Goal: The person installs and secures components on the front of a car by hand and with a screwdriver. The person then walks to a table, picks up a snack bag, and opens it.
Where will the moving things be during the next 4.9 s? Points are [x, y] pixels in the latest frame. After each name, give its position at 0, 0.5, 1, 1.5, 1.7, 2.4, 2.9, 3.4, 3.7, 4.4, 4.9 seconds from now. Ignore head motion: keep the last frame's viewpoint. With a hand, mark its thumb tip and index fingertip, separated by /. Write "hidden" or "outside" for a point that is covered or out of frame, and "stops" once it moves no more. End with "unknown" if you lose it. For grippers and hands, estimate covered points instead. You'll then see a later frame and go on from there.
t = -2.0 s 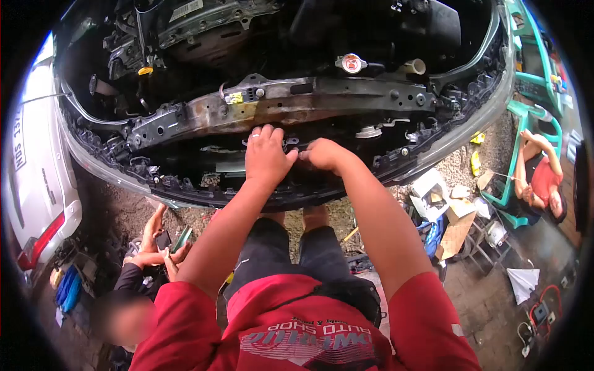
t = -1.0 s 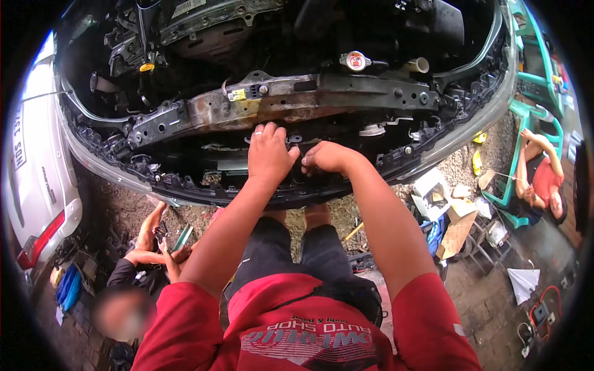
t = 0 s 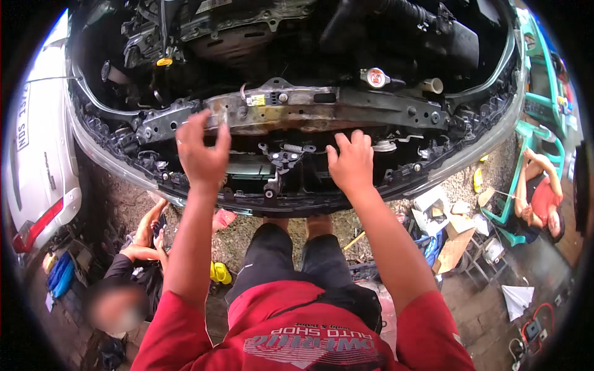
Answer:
left hand: [225, 126]/[211, 113] [215, 86]/[198, 79] [214, 88]/[202, 81] [214, 90]/[203, 83] [213, 90]/[204, 83] [213, 91]/[205, 85] [214, 91]/[204, 84] [214, 90]/[205, 83] [214, 89]/[206, 83] [213, 90]/[204, 86] [210, 91]/[201, 85]
right hand: [330, 148]/[338, 141] [331, 143]/[340, 138] [328, 143]/[341, 141] [327, 145]/[340, 142] [328, 145]/[340, 143] [317, 146]/[324, 145] [323, 153]/[327, 151] [304, 160]/[297, 163] [310, 158]/[308, 159] [311, 158]/[315, 166] [323, 177]/[331, 159]

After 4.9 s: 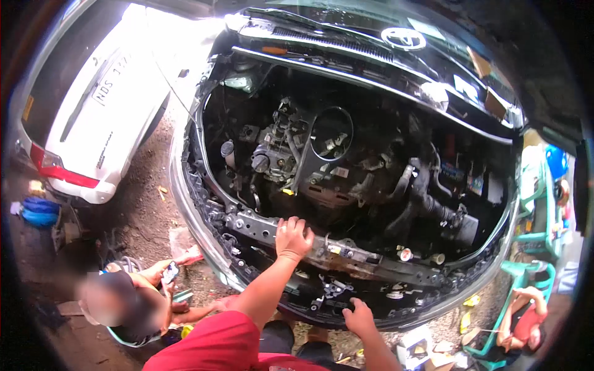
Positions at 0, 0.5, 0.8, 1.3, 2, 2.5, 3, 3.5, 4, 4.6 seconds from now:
yellow-handled screwdriver: [276, 50] [276, 50] [268, 50] [306, 142] [364, 318] [337, 308] [339, 298] [336, 299] [343, 295] [332, 298]
left hand: [309, 229]/[304, 221] [304, 224]/[301, 222] [304, 224]/[300, 224] [304, 225]/[301, 223] [307, 224]/[303, 221] [328, 261]/[334, 245] [327, 288]/[343, 275] [331, 290]/[341, 275] [333, 292]/[344, 278] [331, 285]/[342, 276]
right hand: [351, 306]/[359, 296] [305, 89]/[304, 78] [266, 50]/[261, 48] [268, 46]/[264, 42] [362, 328]/[365, 317] [337, 316]/[341, 312] [343, 309]/[340, 307] [339, 307]/[340, 304] [349, 298]/[347, 295] [340, 299]/[339, 296]

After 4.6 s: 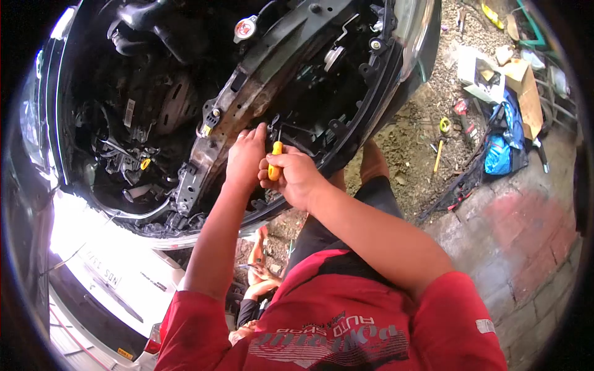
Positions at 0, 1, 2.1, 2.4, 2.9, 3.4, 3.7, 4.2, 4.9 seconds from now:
yellow-handled screwdriver: [276, 157] [301, 120] hidden hidden hidden [279, 111] [279, 114] [291, 100] [289, 115]
left hand: [263, 147]/[260, 124] [271, 151]/[261, 125] [270, 151]/[259, 124] [270, 152]/[258, 125] [272, 155]/[258, 128] [180, 141]/[173, 145] [182, 143]/[180, 144] stops
right hand: [270, 155]/[270, 150] [280, 140]/[291, 132] [296, 107]/[300, 96] [296, 118]/[303, 107] [309, 144]/[309, 141] [303, 108]/[275, 100] [296, 110]/[277, 103] [297, 100]/[298, 89] [295, 110]/[272, 109]

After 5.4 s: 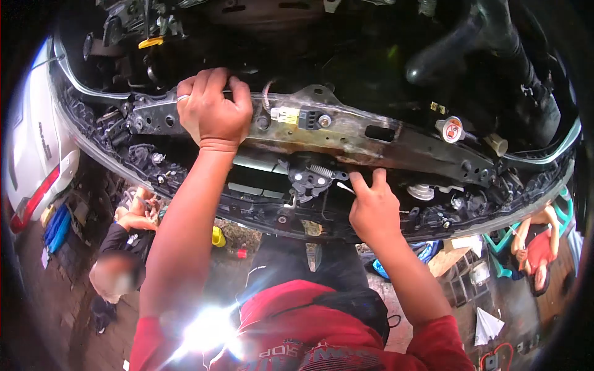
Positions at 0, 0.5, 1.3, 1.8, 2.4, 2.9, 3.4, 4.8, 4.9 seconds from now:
yellow-handled screwdriver: [347, 189] [380, 194] [383, 199] [375, 206] [365, 214] [390, 212] [384, 218] hidden hidden
left hand: [233, 78]/[227, 72] [232, 78]/[228, 74] [234, 78]/[227, 73] [230, 79]/[228, 75] [230, 75]/[220, 68] [221, 68]/[204, 59] [212, 67]/[196, 58] [229, 81]/[228, 79] [229, 82]/[228, 78]
right hand: [362, 198]/[354, 173] [387, 200]/[393, 178] [390, 207]/[393, 184] [371, 204]/[372, 189] [372, 210]/[376, 200] [365, 231]/[363, 229] [364, 241]/[364, 235] [359, 214]/[360, 212] [359, 213]/[360, 212]

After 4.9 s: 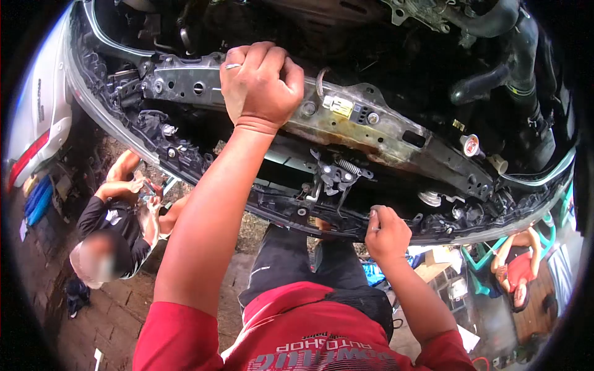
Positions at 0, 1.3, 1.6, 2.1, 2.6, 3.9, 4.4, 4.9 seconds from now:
yellow-handled screwdriver: hidden [374, 231] [373, 231] [373, 230] [404, 232] hidden hidden [270, 327]
left hand: [285, 60]/[284, 56] [287, 60]/[285, 58] [286, 60]/[285, 57] [287, 59]/[284, 53] [279, 54]/[265, 47] [301, 66]/[278, 45] [212, 175]/[212, 154] [311, 216]/[324, 196]
right hand: [375, 213]/[376, 212] [374, 214]/[377, 211] [374, 214]/[377, 211] [375, 214]/[378, 215] [381, 220]/[382, 218] [394, 314]/[397, 301] [238, 311]/[236, 309] [282, 323]/[279, 320]

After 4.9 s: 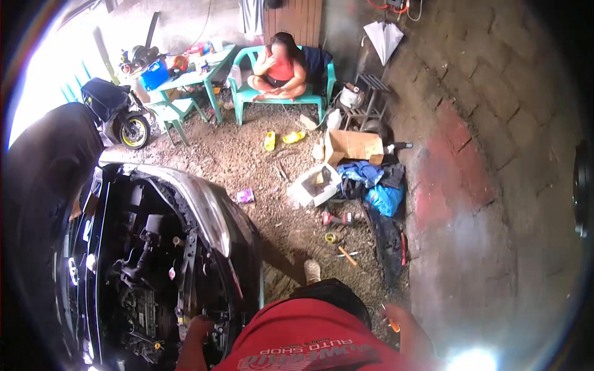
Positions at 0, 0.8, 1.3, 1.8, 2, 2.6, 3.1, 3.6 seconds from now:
yellow-handled screwdriver: [393, 323] [369, 206] [304, 130] [256, 81] [243, 69] hidden hidden hidden
blue and orange snack bag: hidden [202, 67] [202, 67] [202, 67] [202, 67] [202, 67] [203, 67] [174, 56]
left hand: [215, 328]/[211, 323] [242, 253]/[240, 252] [207, 146]/[205, 148] [203, 152]/[202, 158] [199, 136]/[198, 141] [160, 112]/[157, 117] [183, 97]/[181, 103] [174, 57]/[170, 59]
right hand: [381, 314]/[381, 317] [359, 204]/[357, 205] [322, 149]/[324, 152] [259, 85]/[261, 86] [234, 68]/[236, 70] [208, 65]/[211, 62] [205, 65]/[207, 65] [179, 49]/[177, 49]

